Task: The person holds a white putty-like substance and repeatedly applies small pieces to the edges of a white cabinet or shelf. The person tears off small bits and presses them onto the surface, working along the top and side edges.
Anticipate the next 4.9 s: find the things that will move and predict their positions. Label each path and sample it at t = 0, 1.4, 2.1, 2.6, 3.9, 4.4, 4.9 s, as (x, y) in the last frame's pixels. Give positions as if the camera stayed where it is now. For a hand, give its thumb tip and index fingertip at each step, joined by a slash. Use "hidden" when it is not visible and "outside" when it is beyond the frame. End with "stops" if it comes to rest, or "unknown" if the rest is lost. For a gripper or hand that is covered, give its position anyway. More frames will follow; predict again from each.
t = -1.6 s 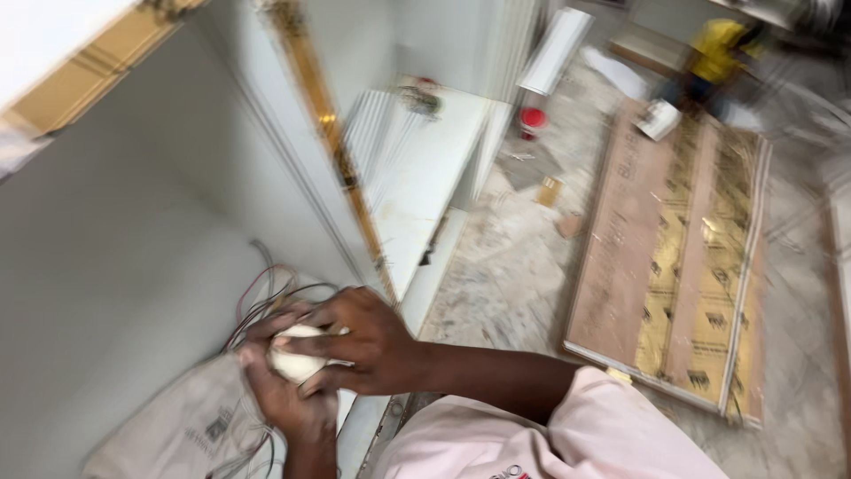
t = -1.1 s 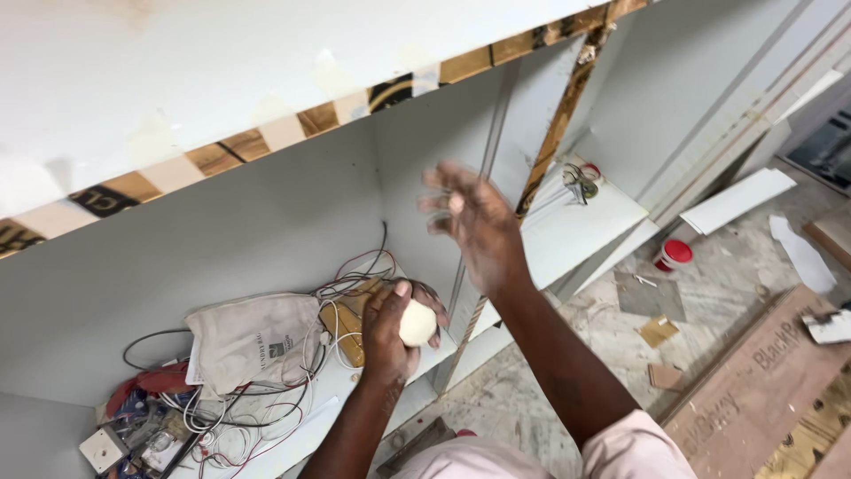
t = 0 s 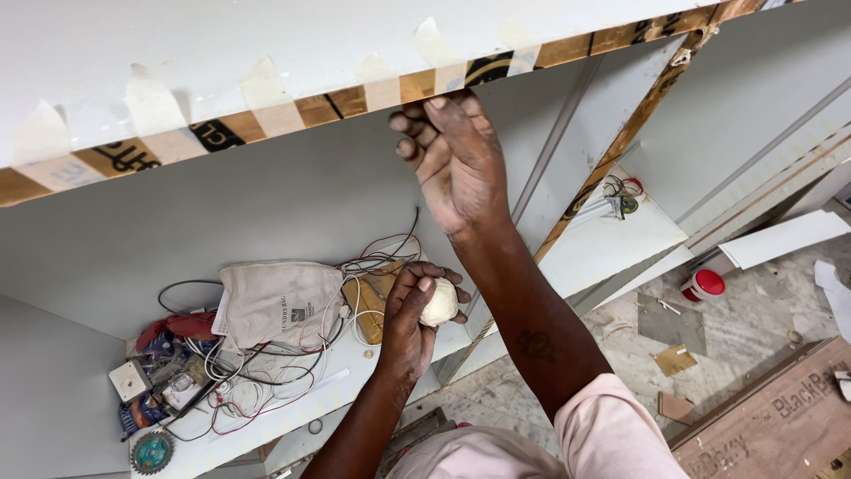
white ball of wadded tape: (437, 302) (457, 298) (449, 274) (453, 274) (457, 301) (431, 279) (452, 291)
masking tape strip: (445, 67) (442, 37) (447, 222) (451, 250) hidden hidden hidden
left hand: (426, 281)/(436, 274) (448, 279)/(456, 270) (468, 297)/(422, 224) (474, 297)/(435, 225) (441, 281)/(466, 254) (407, 276)/(434, 243) (423, 280)/(454, 262)
right hand: (440, 104)/(440, 108) (483, 7)/(498, 14) (481, 218)/(482, 213) (489, 245)/(477, 239) (462, 287)/(465, 287) (499, 156)/(488, 143) (508, 81)/(506, 75)

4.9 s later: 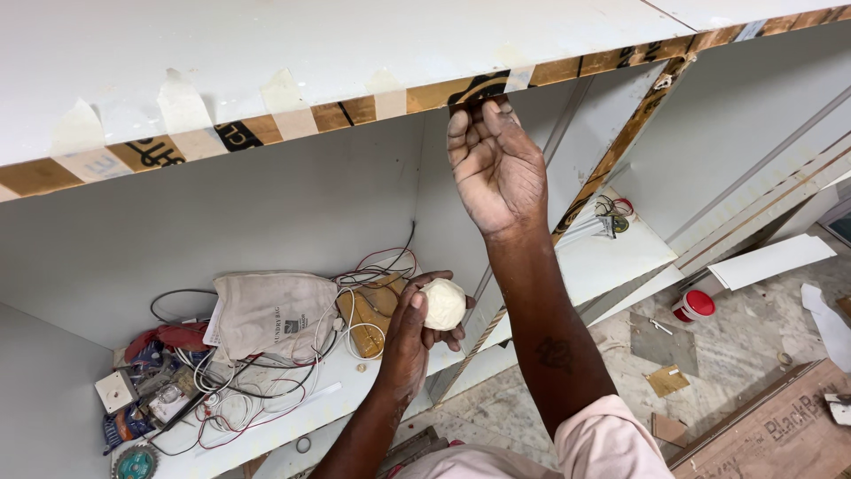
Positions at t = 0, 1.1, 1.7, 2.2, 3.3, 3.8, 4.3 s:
white ball of wadded tape: (443, 305) (441, 307) (437, 296) (444, 298) (453, 290) (453, 279) (455, 293)
masking tape strip: (519, 75) (519, 75) (519, 82) (516, 77) (519, 21) (506, 185) (454, 263)
left hand: (415, 293)/(445, 276) (413, 294)/(444, 278) (408, 285)/(438, 268) (417, 287)/(445, 271) (427, 274)/(458, 263) (427, 272)/(453, 244) (470, 306)/(436, 241)
right hand: (499, 108)/(497, 102) (506, 97)/(494, 89) (529, 123)/(511, 125) (505, 80)/(529, 85) outside (555, 173)/(559, 173) (485, 258)/(487, 250)

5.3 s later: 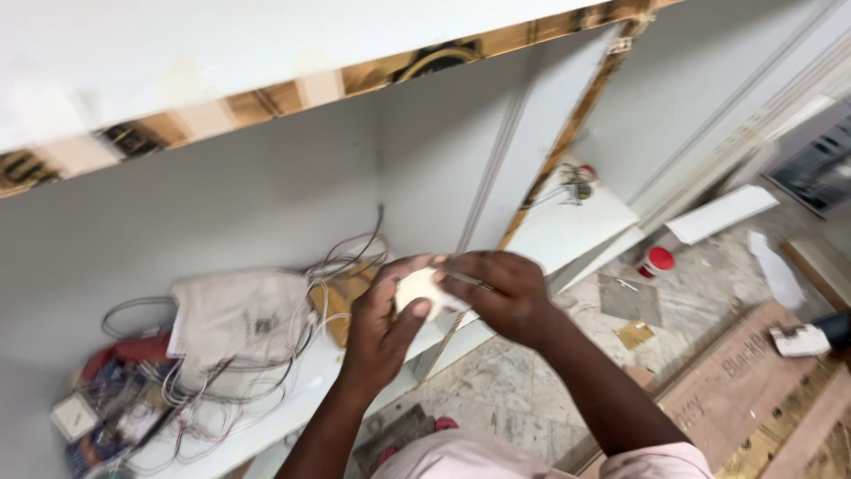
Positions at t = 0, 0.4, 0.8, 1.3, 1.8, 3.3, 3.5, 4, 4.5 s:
white ball of wadded tape: (419, 293) (394, 291) (433, 288) (439, 309) (360, 324) (321, 377) (323, 381) stops
left hand: (425, 300)/(427, 262) (365, 273)/(391, 258) (400, 293)/(411, 257) (442, 326)/(425, 257) (357, 305)/(368, 302) (285, 356)/(316, 352) (287, 357)/(317, 354) (293, 358)/(320, 356) (299, 358)/(325, 360)
right hand: (442, 292)/(443, 277) (398, 329)/(404, 270) (451, 299)/(446, 261) (457, 316)/(448, 274) (380, 210)/(365, 175) (230, 112)/(216, 105) (240, 116)/(228, 105) (268, 114)/(262, 104) (279, 116)/(280, 104)

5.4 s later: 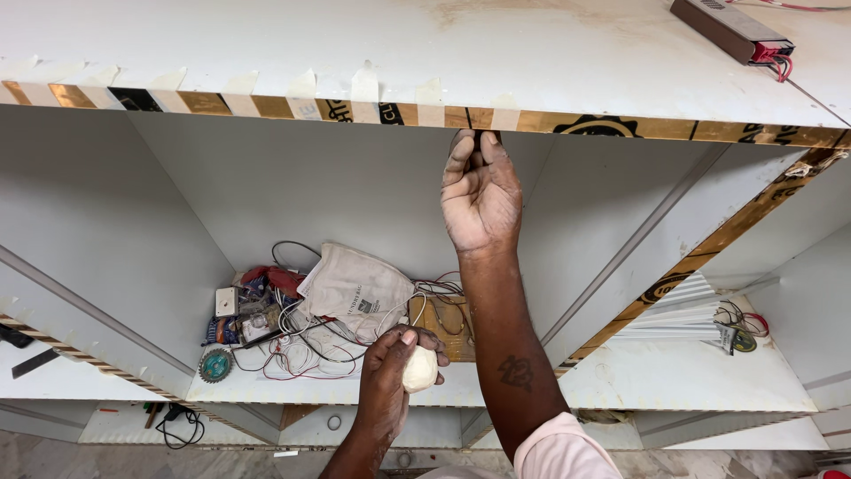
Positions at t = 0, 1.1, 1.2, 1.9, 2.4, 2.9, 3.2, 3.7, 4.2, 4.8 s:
white ball of wadded tape: (419, 369) (419, 370) (422, 371) (434, 375) (459, 359) (425, 320) (420, 318) (426, 322) (419, 315) (395, 325)
masking tape strip: (505, 116) (500, 122) (496, 128) (498, 120) (497, 58) (414, 266) (419, 285) (423, 296) hidden hidden
left hand: (409, 334)/(425, 344) (412, 336)/(430, 349) (416, 337)/(433, 351) (432, 340)/(449, 355) (460, 379)/(468, 330) (435, 348)/(400, 266) (413, 333)/(406, 261) (406, 321)/(431, 273) (395, 312)/(421, 281) (378, 326)/(411, 295)
right hand: (493, 139)/(485, 131) (512, 151)/(509, 149) (506, 160)/(509, 161) (512, 115)/(526, 118) (543, 14)/(548, 5) (449, 249)/(458, 245) (452, 272)/(463, 266) (445, 287)/(456, 285) (430, 333)/(433, 294) (421, 234)/(420, 225)

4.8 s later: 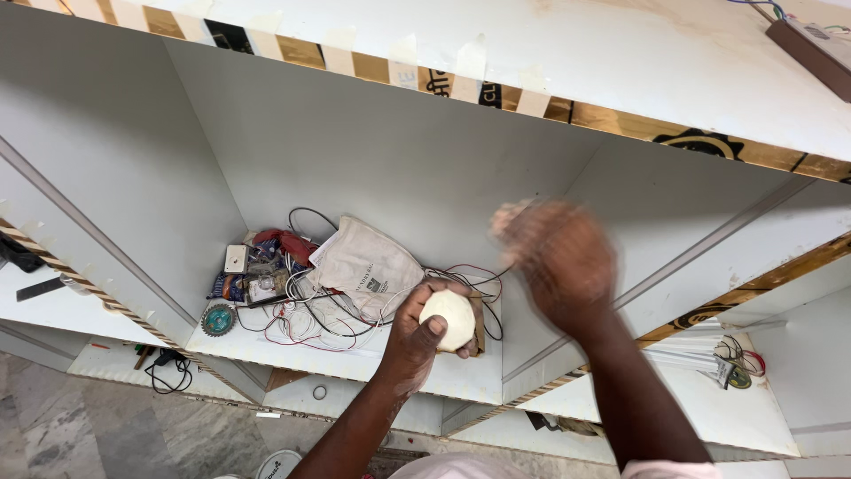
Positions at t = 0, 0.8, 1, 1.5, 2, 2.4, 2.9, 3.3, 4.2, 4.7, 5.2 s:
white ball of wadded tape: (448, 319) (462, 340) (462, 340) (468, 341) (444, 313) (431, 278) (453, 281) (447, 286) (455, 299) (474, 307) (441, 332)
masking tape strip: (533, 96) (533, 96) (538, 91) (541, 93) (524, 155) (497, 247) (488, 273) (489, 279) (485, 291) hidden hidden
left hand: (436, 319)/(462, 292) (472, 337)/(478, 318) (473, 337)/(479, 318) (478, 338)/(484, 319) (448, 321)/(449, 285) (422, 288)/(426, 248) (452, 321)/(448, 253) (459, 301)/(448, 263) (433, 298)/(448, 276) (437, 280)/(453, 259) (429, 287)/(441, 303)
right hand: (503, 234)/(502, 224) (584, 53)/(563, 56) (549, 62)/(560, 59) (565, 69)/(582, 78) (502, 186)/(510, 192) (518, 251)/(523, 239) (503, 299)/(504, 274) (502, 301)/(505, 278) (490, 296)/(490, 297) (481, 330)/(489, 289) (432, 294)/(452, 287)

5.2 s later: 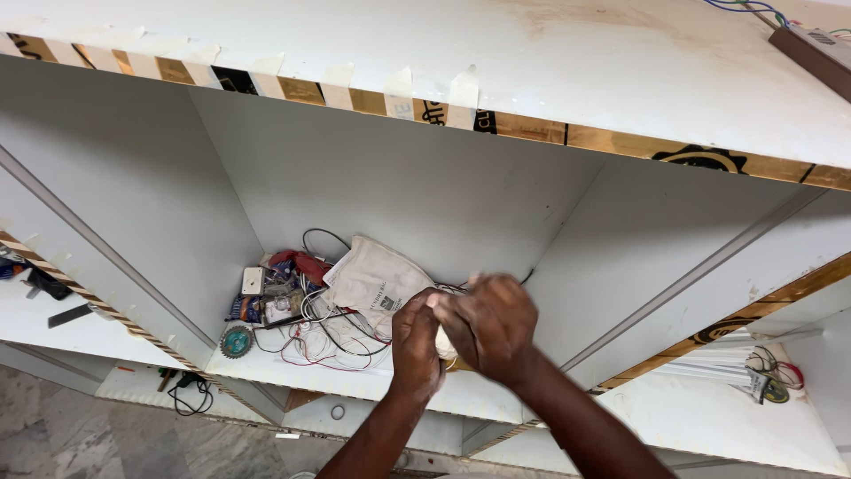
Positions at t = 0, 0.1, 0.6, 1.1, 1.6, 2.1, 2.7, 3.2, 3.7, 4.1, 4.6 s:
white ball of wadded tape: (445, 342) (447, 335) (434, 298) (422, 308) (397, 289) (404, 284) (415, 298) (453, 317) (449, 350) (438, 342) (425, 335)
masking tape strip: (463, 102) (463, 102) (476, 103) (465, 147) (442, 245) (431, 277) (433, 290) hidden hidden hidden hidden
left hand: (433, 298)/(446, 314) (430, 300)/(444, 320) (424, 298)/(430, 272) (401, 294)/(418, 281) (371, 294)/(388, 262) (392, 316)/(401, 259) (387, 297)/(405, 269) (429, 307)/(446, 302) (445, 334)/(462, 298) (420, 316)/(440, 313) (422, 320)/(434, 297)
right hand: (433, 305)/(453, 298) (453, 245)/(465, 237) (491, 74)/(502, 80) (457, 171)/(470, 175) (469, 252)/(468, 253) (471, 278)/(461, 278) (449, 287)/(452, 284) (453, 316)/(455, 265) (461, 225)/(457, 209) (428, 57)/(450, 55) (426, 48)/(441, 51)

